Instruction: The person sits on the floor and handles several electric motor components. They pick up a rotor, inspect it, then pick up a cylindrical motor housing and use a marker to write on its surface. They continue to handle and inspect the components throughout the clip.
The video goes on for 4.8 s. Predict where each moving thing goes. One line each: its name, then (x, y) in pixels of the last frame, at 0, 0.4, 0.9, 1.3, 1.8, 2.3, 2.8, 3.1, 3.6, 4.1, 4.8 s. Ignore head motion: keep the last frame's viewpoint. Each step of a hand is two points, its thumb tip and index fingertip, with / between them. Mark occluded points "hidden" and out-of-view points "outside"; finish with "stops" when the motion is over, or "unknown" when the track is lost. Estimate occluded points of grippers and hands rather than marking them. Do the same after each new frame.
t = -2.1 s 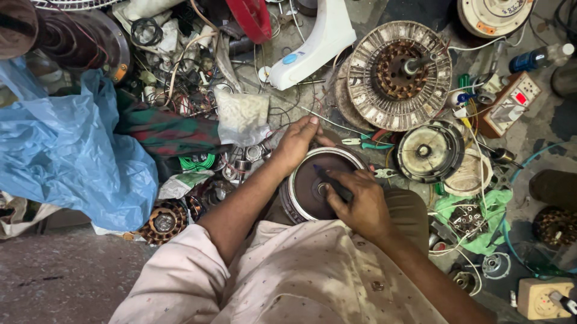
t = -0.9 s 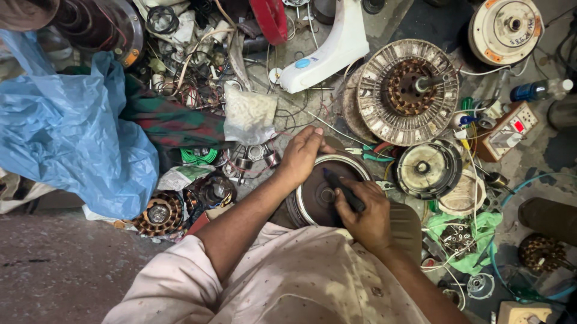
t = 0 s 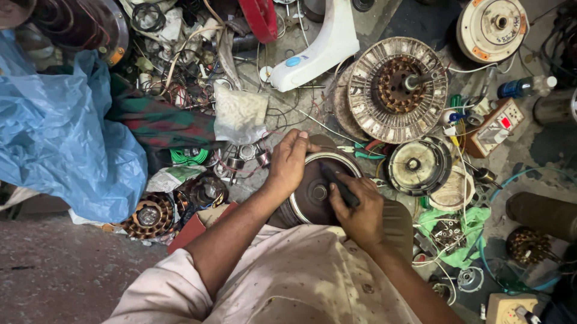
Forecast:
dark marker with blue tip: (342, 187) (344, 186) (343, 187) (348, 185) (339, 183) (339, 187) (338, 182) (336, 181) stops
left hand: (303, 133)/(308, 146) (304, 133)/(309, 145) (304, 132)/(309, 145) (302, 143)/(304, 152) (285, 138)/(297, 148) (280, 144)/(289, 158) (283, 136)/(294, 145) (285, 135)/(297, 147) (294, 136)/(302, 147) stops

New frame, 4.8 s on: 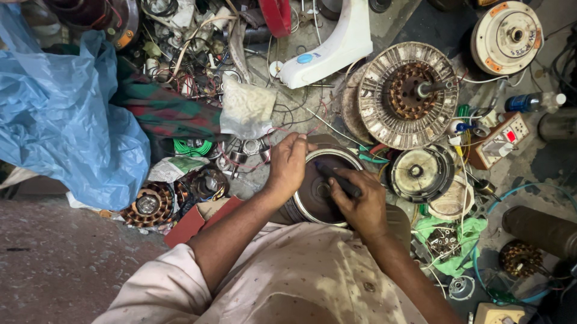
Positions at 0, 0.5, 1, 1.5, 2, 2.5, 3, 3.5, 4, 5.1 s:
dark brown round motor housing with silver rim: (326, 186) (326, 186) (327, 188) (328, 187) (323, 190) (309, 191) stops
dark marker with blue tip: (339, 180) (346, 186) (381, 200) (385, 190) (378, 197) (443, 201) (429, 178) (422, 174) stops
left hand: (302, 136)/(309, 147) (302, 136)/(310, 147) (304, 149)/(315, 153) (295, 145)/(307, 155) (322, 157)/(313, 144) (313, 166)/(307, 153) (313, 173)/(306, 159) (311, 173)/(308, 165) stops
right hand: (332, 181)/(339, 173) (339, 185)/(345, 178) (375, 200)/(384, 193) (356, 193)/(377, 173) (353, 197)/(375, 182) (443, 187)/(436, 184) (423, 166)/(425, 162) (416, 165)/(420, 161) stops

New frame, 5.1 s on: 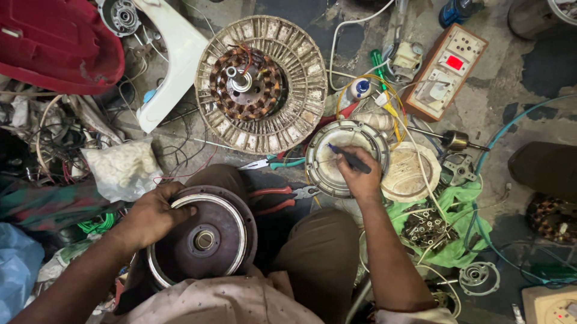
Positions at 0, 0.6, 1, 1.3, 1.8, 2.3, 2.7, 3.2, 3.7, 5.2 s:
dark marker with blue tip: (350, 159) (354, 158) (354, 158) (355, 158) (354, 157) (354, 158) (356, 159) (360, 159) (362, 160) (354, 158)
right hand: (336, 151)/(341, 143) (340, 147)/(345, 141) (341, 147)/(348, 142) (341, 146)/(348, 140) (341, 145)/(347, 138) (342, 146)/(346, 140) (344, 148)/(350, 143) (348, 146)/(354, 140) (352, 146)/(359, 142) (340, 150)/(348, 141)

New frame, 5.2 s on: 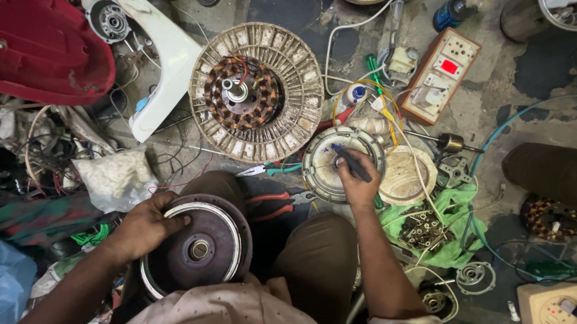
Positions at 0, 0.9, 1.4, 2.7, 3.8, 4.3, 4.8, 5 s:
dark brown round motor housing with silver rim: (197, 247) (197, 247) (197, 246) (189, 248) (186, 249) (187, 247) stops
dark marker with blue tip: (352, 163) (352, 159) (359, 161) (368, 165) (361, 166) (365, 166) (360, 169) (377, 193)
right hand: (338, 155)/(345, 146) (342, 152)/(347, 144) (348, 151)/(355, 143) (363, 148)/(362, 138) (355, 152)/(356, 144) (362, 154)/(362, 144) (355, 156)/(359, 148) (373, 181)/(379, 174)

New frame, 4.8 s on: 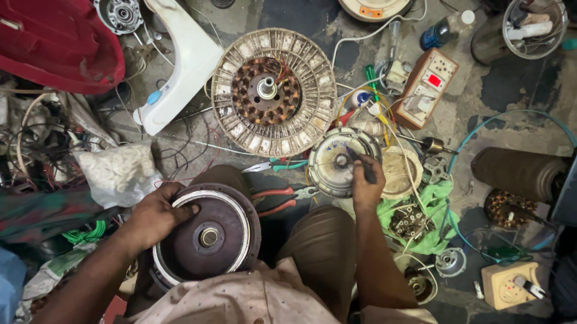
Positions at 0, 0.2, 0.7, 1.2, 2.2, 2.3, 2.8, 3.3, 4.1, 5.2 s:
dark brown round motor housing with silver rim: (207, 235) (211, 232) (212, 239) (243, 221) (281, 204) stops
dark marker with blue tip: (362, 165) (378, 185) (371, 219) (397, 238) (362, 230) (341, 235) (339, 252) (299, 257) (299, 260) (310, 229)
small blue marker cap: hidden hidden hidden hidden hidden (283, 180) (286, 189) (254, 209) (268, 224) (292, 208)
left hand: (197, 210)/(195, 202) (200, 205)/(197, 196) (205, 206)/(199, 192) (231, 190)/(221, 171) (275, 173)/(282, 166) (276, 173)/(285, 169) (277, 181)/(283, 185) (244, 199)/(248, 199) (257, 217)/(258, 219) (264, 177)/(266, 175)
right hand: (358, 153)/(361, 147) (375, 175)/(379, 169) (364, 221)/(375, 210) (392, 242)/(401, 229) (361, 244)/(368, 230) (342, 248)/(348, 231) (341, 265)/(349, 250) (299, 274)/(306, 253) (302, 278)/(307, 257) (312, 246)/(317, 231)

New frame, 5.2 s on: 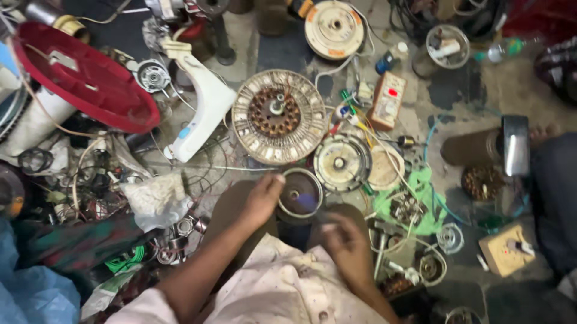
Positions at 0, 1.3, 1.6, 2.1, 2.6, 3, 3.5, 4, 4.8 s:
dark brown round motor housing with silver rim: (298, 193) (297, 202) (280, 192) (306, 183) (289, 216) (287, 207) (277, 199) (282, 200) (283, 201)
dirty grey cloth rag: (126, 158) (126, 158) (126, 158) (126, 158) (126, 158) (126, 158) (121, 150) (116, 155) outside
left hand: (282, 177)/(281, 180) (289, 199)/(277, 182) (261, 197)/(250, 175) (291, 189)/(285, 164) (271, 213)/(259, 196) (168, 152)/(151, 145) (114, 151)/(106, 151) (118, 176)/(105, 168) outside
right hand: (330, 228)/(331, 218) (346, 200)/(348, 190) (323, 180)/(326, 166) (315, 191)/(326, 182) (306, 203)/(315, 190) (300, 193)/(303, 174) (286, 183)/(292, 163) (290, 189)/(295, 168) (298, 186)/(302, 169)

